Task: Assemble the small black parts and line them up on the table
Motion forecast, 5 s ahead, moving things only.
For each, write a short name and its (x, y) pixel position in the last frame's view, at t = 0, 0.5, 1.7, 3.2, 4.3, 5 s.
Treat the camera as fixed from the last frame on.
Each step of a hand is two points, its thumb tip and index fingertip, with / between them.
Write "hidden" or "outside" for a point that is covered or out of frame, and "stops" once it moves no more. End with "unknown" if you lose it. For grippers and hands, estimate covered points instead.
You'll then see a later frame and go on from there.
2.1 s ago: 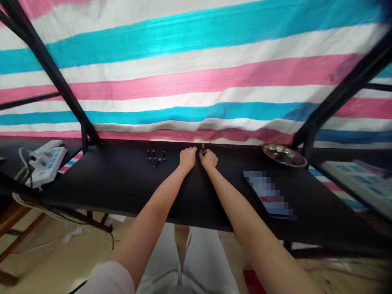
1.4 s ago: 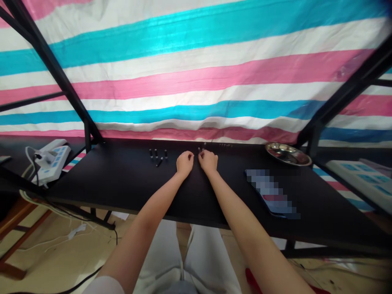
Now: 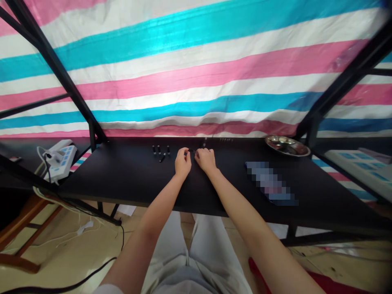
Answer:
small black cylindrical part: (188, 153) (193, 154) (182, 155) (172, 148) stops
left hand: (188, 153)/(189, 150) (188, 159)/(194, 152) (172, 157)/(176, 152) (168, 157)/(171, 154) (173, 156)/(176, 154) (186, 157)/(188, 149)
right hand: (197, 154)/(197, 155) (196, 157)/(197, 158) (182, 157)/(181, 155) (173, 155)/(173, 153) (198, 145)/(202, 143) (193, 154)/(193, 153)

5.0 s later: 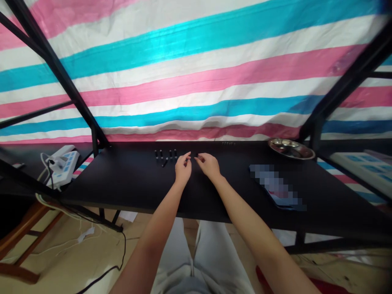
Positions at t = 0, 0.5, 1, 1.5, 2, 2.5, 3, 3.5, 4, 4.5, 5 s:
small black cylindrical part: (189, 157) (195, 161) (189, 157) (192, 158) (191, 159) (191, 158) (195, 161) (195, 161) (196, 160) (189, 152) (183, 152)
left hand: (189, 162)/(192, 153) (196, 163)/(196, 160) (189, 158)/(188, 156) (191, 159)/(190, 156) (190, 159)/(189, 157) (191, 160)/(191, 159) (192, 161)/(194, 161) (194, 162)/(194, 162) (195, 162)/(194, 161) (161, 157)/(166, 157) (162, 158)/(164, 157)
right hand: (197, 158)/(196, 158) (197, 164)/(194, 165) (196, 162)/(197, 165) (195, 163)/(196, 166) (197, 163)/(197, 164) (198, 163)/(197, 164) (198, 164)/(197, 159) (198, 164)/(196, 160) (196, 165)/(196, 157) (187, 157)/(189, 158) (183, 158)/(184, 157)

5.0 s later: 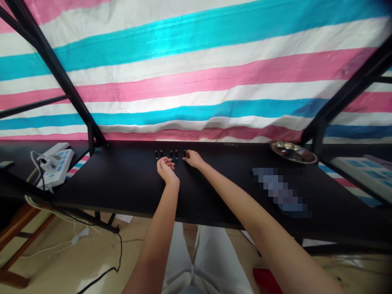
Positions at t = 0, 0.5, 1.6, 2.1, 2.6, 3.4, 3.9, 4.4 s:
small black cylindrical part: (185, 153) (185, 153) (185, 153) (185, 153) (193, 164) (202, 166) (200, 165) (199, 163)
left hand: (163, 159)/(165, 159) (197, 167)/(199, 166) (186, 161)/(190, 161) (176, 159)/(181, 160) (191, 160)/(191, 160) (200, 162)/(197, 163) (195, 160)/(194, 171) (192, 158)/(192, 162)
right hand: (184, 159)/(185, 158) (196, 165)/(196, 159) (205, 169)/(201, 161) (185, 157)/(186, 157) (197, 165)/(194, 163) (207, 159)/(206, 171) (205, 160)/(205, 172) (207, 159)/(206, 169)

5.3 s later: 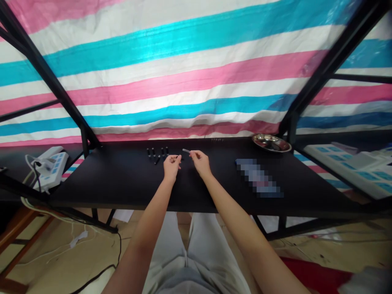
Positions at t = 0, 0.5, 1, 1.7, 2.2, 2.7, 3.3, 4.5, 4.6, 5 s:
small black cylindrical part: (185, 151) (181, 159) hidden hidden hidden hidden hidden hidden hidden hidden
small black cylindrical part: (157, 160) (157, 160) (157, 160) (157, 160) (157, 160) (157, 160) hidden (187, 160) stops
left hand: (181, 155)/(178, 158) (177, 152)/(179, 158) (180, 157)/(183, 159) (188, 162)/(190, 166) (188, 163)/(190, 166) (176, 160)/(176, 157) (163, 164)/(161, 160) (186, 162)/(189, 159) stops
right hand: (191, 151)/(190, 155) (181, 165)/(181, 163) (187, 154)/(190, 155) (194, 144)/(195, 144) (197, 146)/(196, 145) (200, 147)/(201, 145) (202, 153)/(200, 151) (193, 154)/(193, 163) (194, 154)/(194, 162) (196, 153)/(195, 162)

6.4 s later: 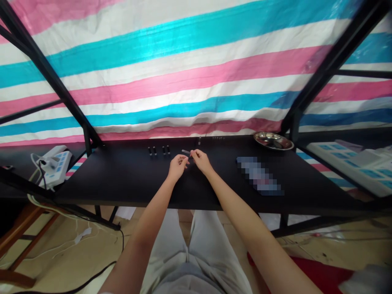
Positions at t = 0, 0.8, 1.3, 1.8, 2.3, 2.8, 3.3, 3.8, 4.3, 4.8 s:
left hand: (188, 158)/(187, 159) (182, 155)/(183, 155) (178, 154)/(183, 157) unknown
right hand: (191, 151)/(192, 157) (184, 158)/(185, 161) (182, 162)/(184, 162) (194, 144)/(195, 145) (194, 143)/(195, 143) (195, 143)/(195, 144) (198, 145)/(198, 144) (198, 146)/(198, 146) (198, 147)/(199, 145) (202, 148)/(202, 146)

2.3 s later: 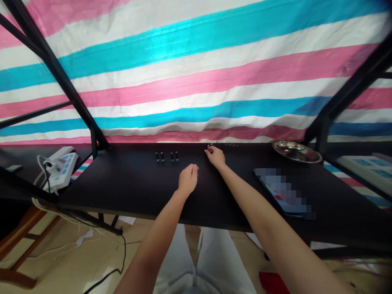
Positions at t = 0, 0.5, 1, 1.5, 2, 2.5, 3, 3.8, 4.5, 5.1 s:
small black cylindrical part: (176, 155) (176, 155) (176, 155) (176, 155) (176, 155) (176, 155) (184, 157) (197, 161) (199, 164) (196, 160)
left hand: (195, 166)/(199, 171) (196, 167)/(200, 171) (196, 167)/(200, 171) (195, 167)/(200, 171) (195, 166)/(199, 171) (188, 166)/(186, 160) (182, 158)/(175, 147) (196, 163)/(197, 161) (197, 162)/(198, 166) (191, 158)/(190, 163)
right hand: (206, 151)/(206, 151) (207, 151)/(207, 151) (211, 152)/(210, 151) (210, 154)/(210, 153) (210, 154)/(211, 153) (215, 156)/(216, 155) (208, 163)/(206, 161) (206, 161)/(203, 166) (207, 162)/(206, 170) (203, 164)/(200, 161)

